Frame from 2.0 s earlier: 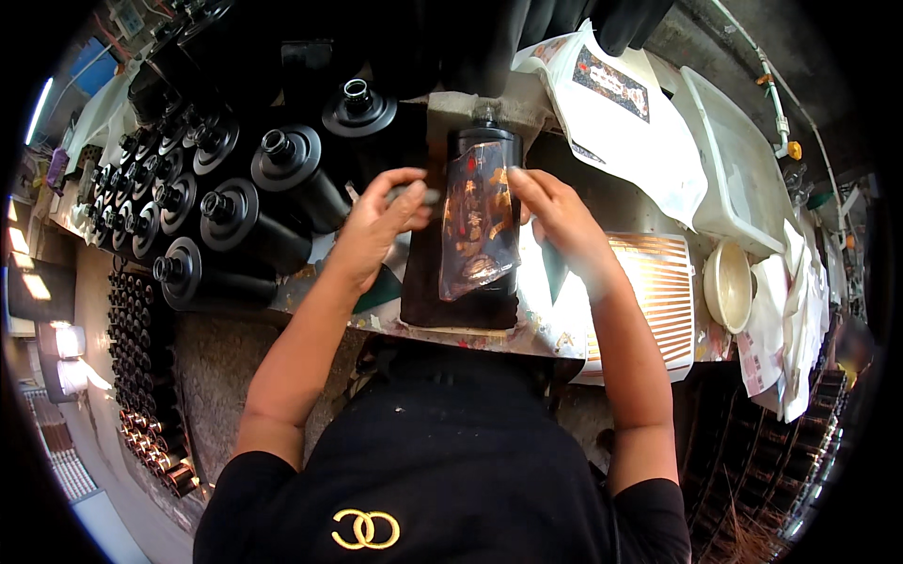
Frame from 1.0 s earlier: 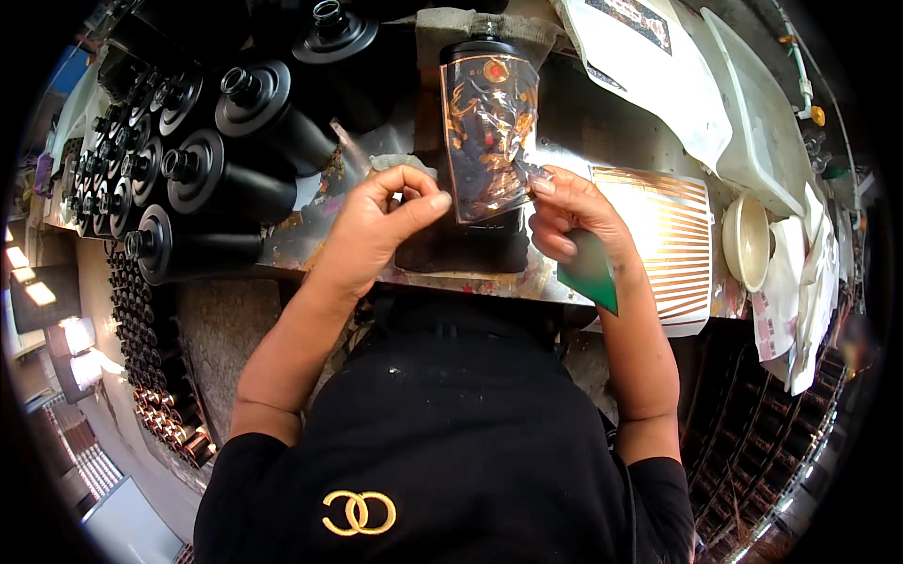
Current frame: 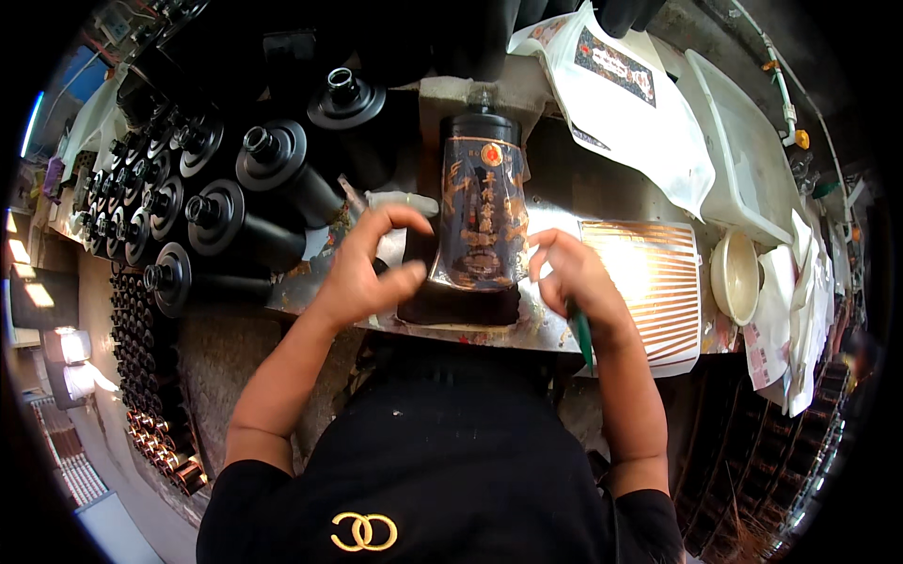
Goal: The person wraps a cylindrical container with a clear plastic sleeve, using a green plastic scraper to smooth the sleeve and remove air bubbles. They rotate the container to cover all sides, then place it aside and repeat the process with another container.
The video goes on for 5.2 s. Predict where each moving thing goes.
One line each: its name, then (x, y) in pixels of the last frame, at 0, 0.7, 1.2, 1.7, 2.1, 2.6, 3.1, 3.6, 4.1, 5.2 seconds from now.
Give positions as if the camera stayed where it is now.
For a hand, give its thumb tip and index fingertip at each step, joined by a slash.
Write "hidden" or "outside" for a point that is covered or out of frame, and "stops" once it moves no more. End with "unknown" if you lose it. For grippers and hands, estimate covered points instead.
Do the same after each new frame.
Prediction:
clear film label with black and gold print: (483, 211) (477, 220) (476, 214) (476, 212) (484, 220) (525, 207) (717, 163) (763, 172) (528, 189) (518, 227)
bright green plastic scraper: (580, 333) (542, 248) (537, 261) (528, 269) (562, 268) (565, 284) (734, 186) (777, 195) (626, 230) (576, 272)
left hand: (415, 272)/(419, 232) (445, 147)/(473, 154) (428, 153)/(439, 149) (446, 173)/(439, 139) (489, 159)/(482, 147) (446, 150)/(436, 97) (376, 195)/(370, 164) (460, 189)/(435, 159) (433, 150)/(438, 126) (465, 194)/(452, 170)
right hand: (543, 249)/(527, 250) (522, 148)/(496, 176) (520, 173)/(520, 175) (523, 168)/(529, 169) (519, 168)/(532, 142) (548, 165)/(554, 164) (737, 162)/(741, 162) (781, 135)/(782, 136) (585, 113)/(578, 119) (547, 146)/(537, 147)

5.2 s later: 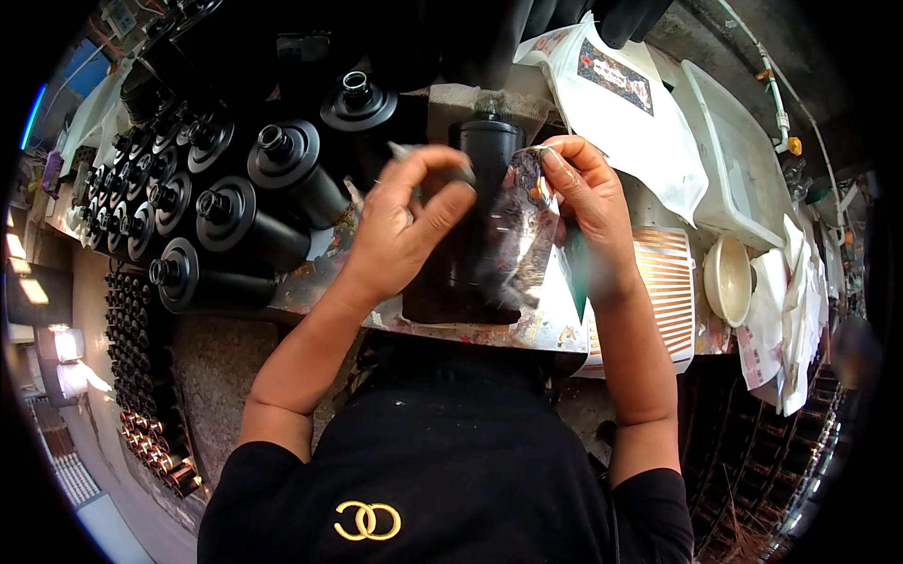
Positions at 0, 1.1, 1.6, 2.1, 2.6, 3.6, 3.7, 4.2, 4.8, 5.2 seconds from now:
clear film label with black and gold print: (522, 228) (537, 234) (479, 201) (484, 197) (488, 198) (486, 211) stops
bright green plastic scraper: (577, 271) (577, 289) (552, 238) (549, 306) (567, 321) (549, 262) (549, 262) (543, 265) (553, 292) (554, 305)
left hand: (473, 195)/(460, 173) (498, 258)/(506, 235) (437, 151)/(439, 150) (440, 234)/(438, 218) (439, 204)/(437, 189) (459, 165)/(467, 156) (460, 164)/(468, 155) (453, 160)/(466, 157) (463, 213)/(459, 180) (463, 238)/(455, 186)
right hand: (551, 152)/(541, 153) (558, 178)/(535, 157) (534, 151)/(533, 154) (517, 232)/(504, 210) (505, 247)/(520, 229) (518, 178)/(500, 212) (519, 179)/(501, 213) (515, 183)/(500, 216) (514, 229)/(490, 233) (501, 244)/(488, 233)

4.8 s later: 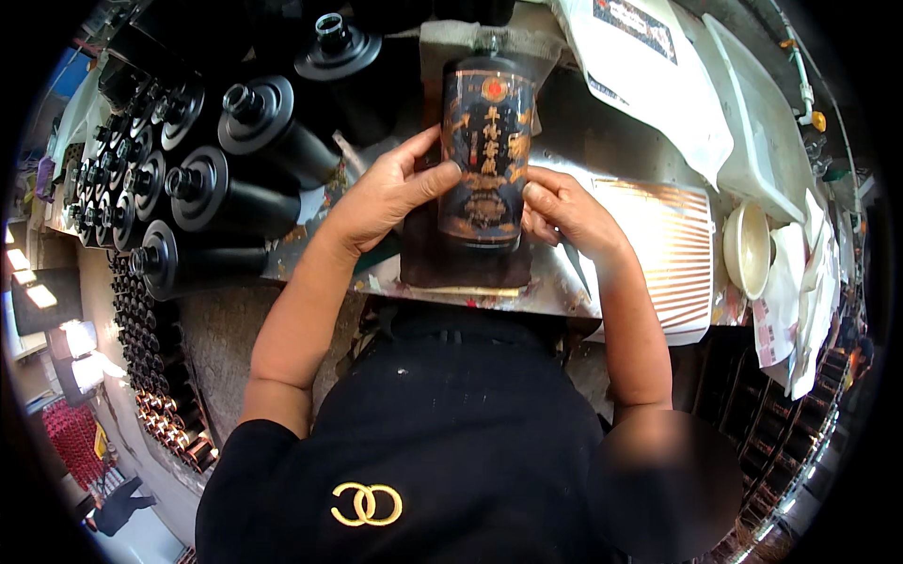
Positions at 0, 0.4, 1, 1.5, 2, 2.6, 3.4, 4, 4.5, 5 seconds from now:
bright green plastic scraper: (567, 254) (568, 269) (570, 247) hidden hidden hidden (510, 212) (474, 156) (529, 40) (536, 205)
left hand: (463, 165)/(459, 129) (464, 194)/(455, 135) (479, 224)/(449, 86) (478, 229)/(447, 85) (457, 210)/(429, 87) (457, 199)/(426, 83) (489, 242)/(431, 146) (478, 264)/(421, 145) (476, 259)/(433, 154) (475, 256)/(427, 134)
right hand: (523, 183)/(496, 186) (508, 199)/(494, 187) (508, 231)/(526, 102) (508, 233)/(525, 99) (517, 208)/(546, 97) (508, 210)/(528, 114) (522, 222)/(509, 181) (524, 164)/(503, 151) (535, 59)/(532, 29) (549, 203)/(552, 181)

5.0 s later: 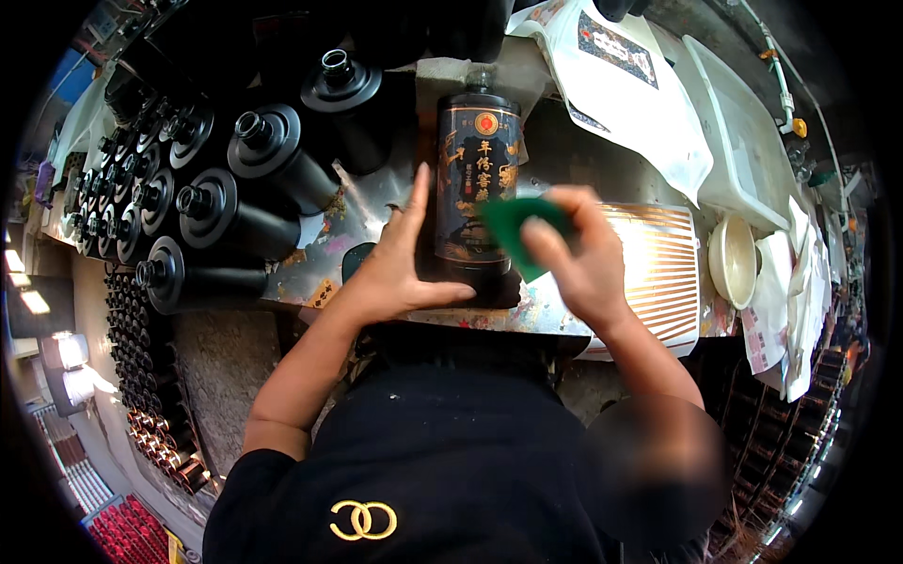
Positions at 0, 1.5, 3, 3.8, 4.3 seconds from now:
clear film label with black and gold print: (477, 186) (497, 179) (497, 179) (497, 179) (485, 185)
bright green plastic scraper: (522, 230) (535, 164) (510, 208) (516, 239) (531, 120)
dark green plastic scraper: (357, 261) (425, 139) (466, 213) (409, 226) (418, 250)
left hand: (467, 279)/(421, 164) (427, 114)/(424, 117) (466, 202)/(446, 175) (391, 194)/(389, 194) (435, 268)/(428, 202)
right hand: (534, 227)/(537, 206) (536, 152)/(537, 138) (506, 215)/(541, 175) (520, 230)/(529, 214) (530, 152)/(535, 127)

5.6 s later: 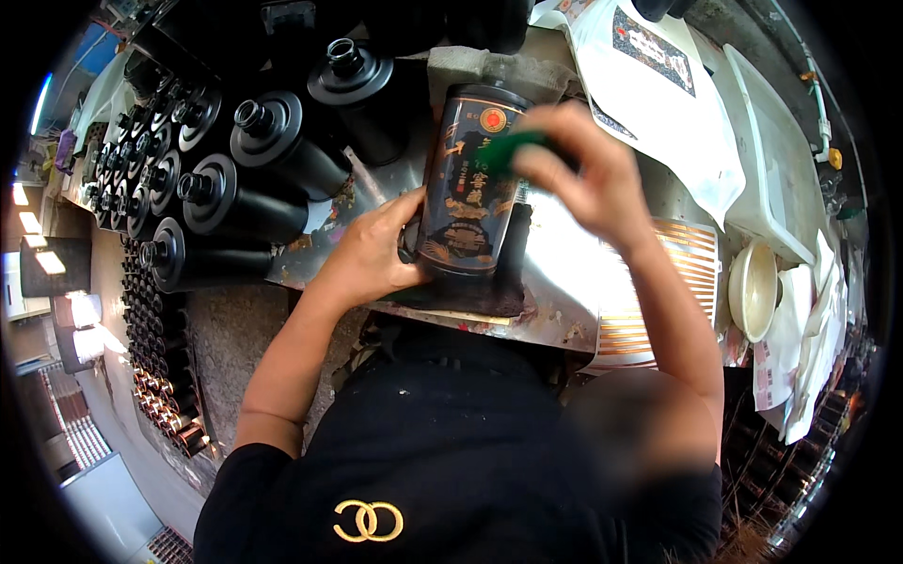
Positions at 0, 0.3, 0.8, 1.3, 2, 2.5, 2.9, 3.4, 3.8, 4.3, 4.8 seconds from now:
clear film label with black and gold print: (476, 185) (476, 183) (473, 184) (490, 187) (503, 190) stops
bright green plastic scraper: (508, 152) (477, 287) (534, 146) (506, 149) (599, 66) (659, 380) (609, 401) (592, 418) (595, 443) (602, 421) (601, 430)
dark green plastic scraper: (409, 240) (408, 238) (411, 293) (411, 293) (411, 293) (411, 293) (411, 293) (411, 293) (411, 293) hidden hidden
thin gold decal strip: hidden hidden hidden hidden hidden hidden (624, 367) (602, 375) (600, 377) stops
left hand: (438, 262)/(436, 190) (437, 257)/(429, 187) (430, 260)/(429, 181) (440, 264)/(428, 173) (451, 279)/(440, 183) (396, 216)/(401, 181) (386, 192)/(389, 172) (383, 191)/(385, 172) (385, 197)/(390, 175) stops
right hand: (530, 180)/(524, 146) (516, 259)/(497, 247) (544, 172)/(541, 144) (537, 183)/(513, 158) (611, 67)/(608, 43) (691, 354)/(684, 359) (639, 370)/(626, 374) (608, 379)/(600, 386) (611, 400)/(600, 392) (616, 387)/(606, 389) (613, 386)/(604, 389)

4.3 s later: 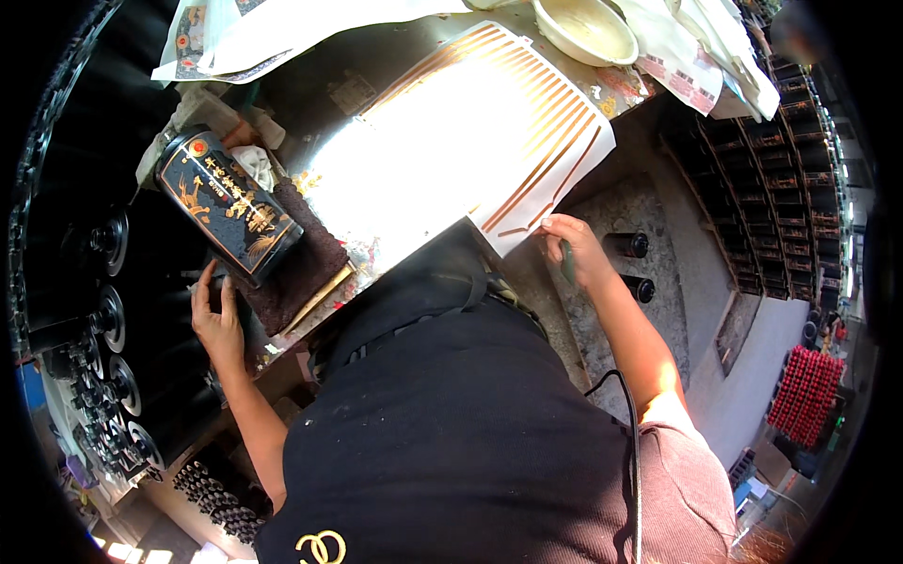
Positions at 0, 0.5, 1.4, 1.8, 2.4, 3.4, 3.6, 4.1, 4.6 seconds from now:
bright green plastic scraper: (567, 257) (575, 264) (569, 254) (558, 197) (308, 130) (299, 124) (297, 126) (265, 164) (273, 161)
thin gold decal strip: (525, 228) (525, 230) (512, 172) (503, 139) (226, 108) (227, 97) (226, 99) (199, 133) (210, 130)
left hand: (224, 280)/(212, 263) (226, 280)/(213, 263) (229, 279)/(214, 262) (212, 252)/(200, 230) (175, 189)/(188, 172) (186, 173)/(197, 168) (189, 173)/(197, 171) (169, 169)/(173, 166) (170, 168)/(174, 164)
right hand: (546, 219)/(542, 229) (544, 220)/(541, 231) (556, 207)/(550, 204) (533, 131)/(516, 127) (252, 72)/(228, 85) (261, 61)/(215, 84) (251, 68)/(220, 83) (211, 100)/(205, 109) (220, 103)/(228, 104)

